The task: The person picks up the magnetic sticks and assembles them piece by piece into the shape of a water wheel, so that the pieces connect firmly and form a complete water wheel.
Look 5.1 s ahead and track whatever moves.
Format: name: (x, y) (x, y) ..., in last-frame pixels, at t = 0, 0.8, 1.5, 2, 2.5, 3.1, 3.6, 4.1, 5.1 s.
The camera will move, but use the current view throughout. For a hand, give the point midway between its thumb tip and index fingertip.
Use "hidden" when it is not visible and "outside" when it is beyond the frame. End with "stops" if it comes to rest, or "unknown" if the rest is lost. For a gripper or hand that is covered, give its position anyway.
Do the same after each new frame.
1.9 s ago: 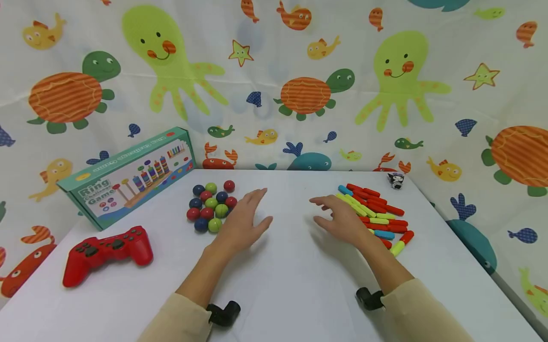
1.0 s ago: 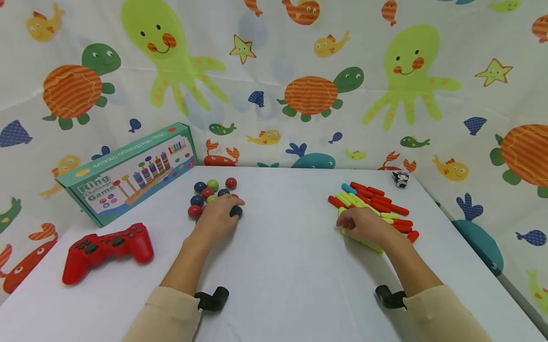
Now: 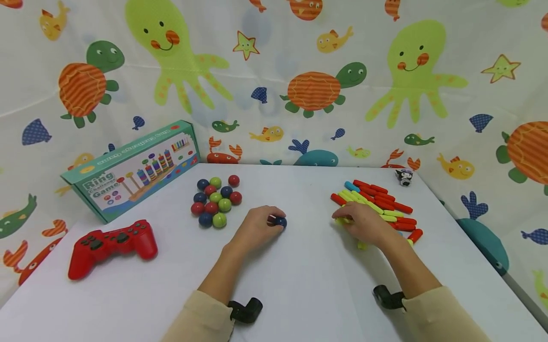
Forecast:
dark blue magnetic ball: (281, 222) (295, 227) (296, 225) (295, 225) (293, 224) (294, 225) (290, 222) (290, 222) (295, 226)
yellow magnetic stick: (342, 221) (305, 219) (296, 210) (297, 209) (295, 208) (293, 209) (285, 207) (282, 206) hidden
yellow magnetic stick: (345, 210) (345, 210) (342, 209) (340, 208) (318, 219) (306, 217) (301, 213) (298, 212) (290, 209)
red magnetic stick: (338, 199) (338, 199) (338, 199) (338, 199) hidden hidden (324, 209) (306, 222) (305, 216)
left hand: (279, 223) (293, 228) (295, 226) (294, 226) (292, 225) (293, 225) (289, 222) (288, 222) (296, 226)
right hand: (332, 224) (298, 221) (311, 211) (329, 214) (313, 219) (301, 219) (319, 212) (301, 226) (336, 210)

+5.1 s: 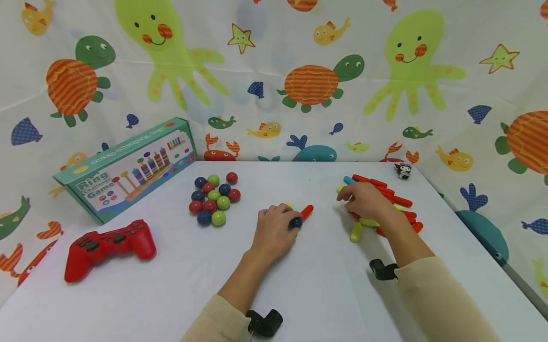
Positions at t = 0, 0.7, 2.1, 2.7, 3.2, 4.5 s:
yellow magnetic stick: (355, 232) (332, 222) (304, 209) (302, 208) stops
red magnetic stick: hidden hidden hidden (348, 205) (322, 210) (313, 211)
right hand: (335, 206) (326, 226) (320, 202) (343, 209) (316, 215) (354, 223)

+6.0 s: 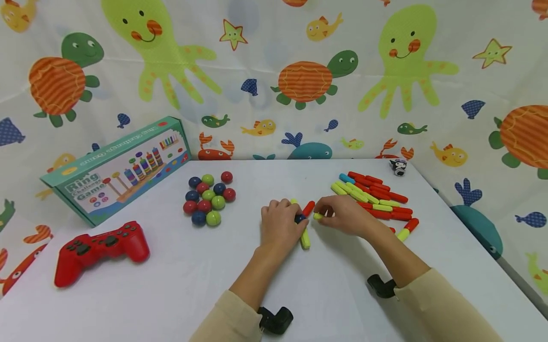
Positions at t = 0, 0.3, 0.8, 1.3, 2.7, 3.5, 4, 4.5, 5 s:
yellow magnetic stick: (305, 239) (305, 239) (311, 237) (306, 236) (310, 236) (317, 234) hidden hidden hidden
yellow magnetic stick: hidden hidden hidden (289, 235) (294, 236) (301, 238) (308, 235) (313, 233) (313, 232)
red magnetic stick: hidden hidden hidden (281, 222) (283, 223) (286, 229) (289, 233) (296, 233) (295, 234)
yellow magnetic stick: (295, 202) (294, 203) (291, 204) (291, 208) (289, 209) (285, 213) (283, 218) stops
red magnetic stick: (307, 209) (307, 208) (305, 207) hidden (302, 202) (295, 203) (289, 207) stops
yellow magnetic stick: (319, 217) (313, 221) (313, 221) hidden hidden hidden (306, 213) (302, 210) (298, 206)
green magnetic ball: (213, 219) (213, 219) (213, 219) hidden (265, 225) (269, 238) (278, 246) (288, 250) (288, 251)
red magnetic ball: (229, 195) (229, 195) (229, 195) (229, 195) (229, 195) (252, 207) (267, 214) (266, 222) (267, 222)
left hand: (300, 219) (300, 219) (297, 219) (238, 208) (254, 213) (230, 193) (263, 213) (233, 191) (223, 203)
right hand: (313, 219) (307, 224) (308, 222) (292, 222) stops

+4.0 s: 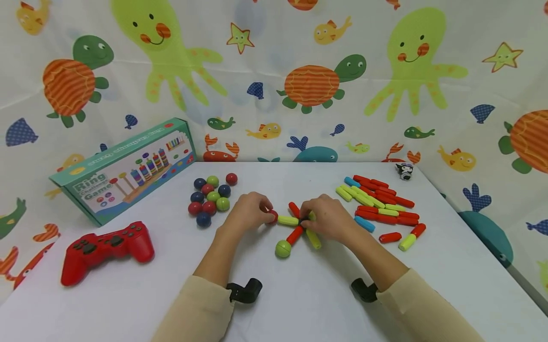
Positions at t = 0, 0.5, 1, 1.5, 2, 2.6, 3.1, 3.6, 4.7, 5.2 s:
red magnetic stick: (295, 236) (301, 236) (300, 236) (310, 238) (312, 236) (316, 233) hidden hidden hidden hidden
yellow magnetic stick: (288, 220) (290, 223) (289, 224) (292, 231) (294, 230) (297, 232) (308, 233) (308, 233) (312, 234) hidden
red magnetic stick: (295, 210) (294, 212) (294, 212) (288, 219) (289, 219) (288, 220) (294, 228) (293, 229) (296, 232) (300, 234)
yellow magnetic stick: (312, 216) (307, 212) (303, 209) (299, 206) (297, 206) (293, 207) (287, 215) (285, 216) (286, 220) (286, 224)
green magnetic ball: (283, 249) (293, 253) (293, 254) (316, 255) (319, 253) (327, 247) hidden hidden hidden hidden
red magnetic ball: (272, 217) (272, 224) (272, 224) (278, 241) (281, 243) (288, 246) (313, 251) (314, 250) (322, 249) (328, 245)
green magnetic ball: (223, 203) (227, 205) (230, 207) (267, 214) (272, 216) (270, 223) (281, 242) (282, 244) (289, 249) (298, 253)
dark blue magnetic ball: (203, 219) (203, 219) (203, 219) (203, 219) (203, 219) (205, 221) (246, 220) (269, 213) (268, 221) (269, 229)
red magnetic ball: (209, 208) (209, 208) (209, 208) (209, 208) (209, 208) (209, 208) (209, 208) (209, 208) (220, 208) (260, 210)
left hand: (268, 215) (238, 193) (228, 205) (263, 212) (248, 205) (200, 214) (242, 216) (265, 210) (216, 206) (255, 208)

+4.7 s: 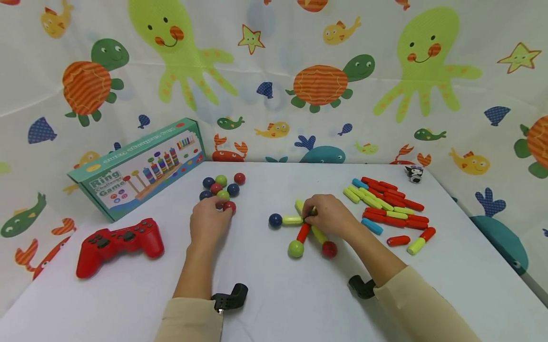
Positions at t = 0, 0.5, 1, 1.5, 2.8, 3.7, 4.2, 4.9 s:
yellow magnetic stick: (300, 206) (297, 209) (292, 215) (292, 218) (291, 224) (292, 227) (292, 227) hidden
yellow magnetic stick: hidden hidden (302, 205) (298, 207) (293, 211) (291, 214) (291, 213) hidden
yellow magnetic stick: (319, 235) hidden hidden hidden hidden hidden hidden (322, 215)
red magnetic stick: (303, 233) (307, 235) (315, 236) (320, 235) (323, 235) hidden hidden (324, 228)
yellow magnetic stick: (293, 220) (293, 225) (297, 230) (302, 233) (305, 237) stops
green magnetic ball: hidden hidden hidden (322, 195) (312, 195) (304, 195) stops
red magnetic ball: (329, 250) (335, 246) hidden hidden hidden hidden hidden (335, 208)
green magnetic ball: (295, 249) (304, 253) (323, 253) (332, 247) (338, 244) hidden hidden (341, 234)
dark blue magnetic ball: (275, 221) (276, 229) (285, 243) (295, 249) (303, 255) (313, 254) stops
red magnetic ball: (229, 207) (267, 210) (278, 208) (275, 217) (274, 226) (275, 232) (275, 233) hidden
green magnetic ball: (223, 195) (223, 195) (223, 195) (223, 195) (248, 210) (277, 208) stops
left hand: (224, 205) (263, 208) (274, 207) (265, 207) (245, 206) (272, 205) (277, 198) (307, 220)
right hand: (299, 221) (299, 221) (299, 220) (301, 220) (299, 220) (298, 221) (300, 219) (363, 225)

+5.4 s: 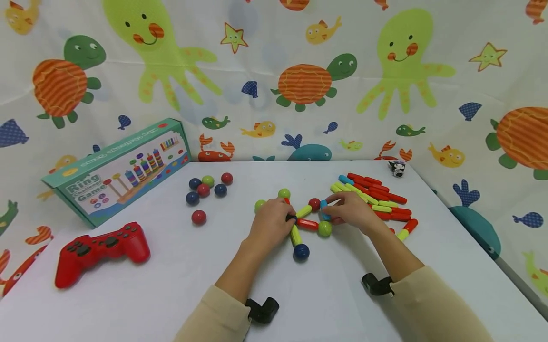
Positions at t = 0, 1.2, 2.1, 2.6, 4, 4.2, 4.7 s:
yellow magnetic stick: hidden (284, 237) (289, 235) (289, 233) (295, 236) stops
yellow magnetic stick: (303, 212) (292, 204) (281, 198) (281, 200) hidden hidden hidden
red magnetic stick: (307, 224) (304, 216) (298, 209) stops
yellow magnetic stick: (295, 236) (302, 229) (303, 222) stops
green magnetic ball: (284, 195) (264, 199) (254, 206) (253, 207) (252, 215) stops
red magnetic ball: (314, 204) (294, 194) (279, 192) (279, 192) (268, 198) stops
green magnetic ball: (325, 228) (319, 214) (309, 201) (309, 201) (300, 196) stops
dark blue magnetic ball: (301, 253) (316, 241) (319, 225) (320, 225) (321, 219) stops
red magnetic ball: hidden (276, 251) (290, 250) (291, 251) (303, 252) stops
green magnetic ball: (260, 206) (250, 219) (250, 231) hidden hidden hidden hidden
light blue magnetic stick: (325, 210) (304, 203) (293, 196) (293, 197) (284, 197) stops
red magnetic stick: hidden hidden (353, 211) (348, 203) (309, 207) stops
right hand: (320, 207) (304, 200) (347, 214) (341, 209) (304, 203) (317, 201) (369, 227)

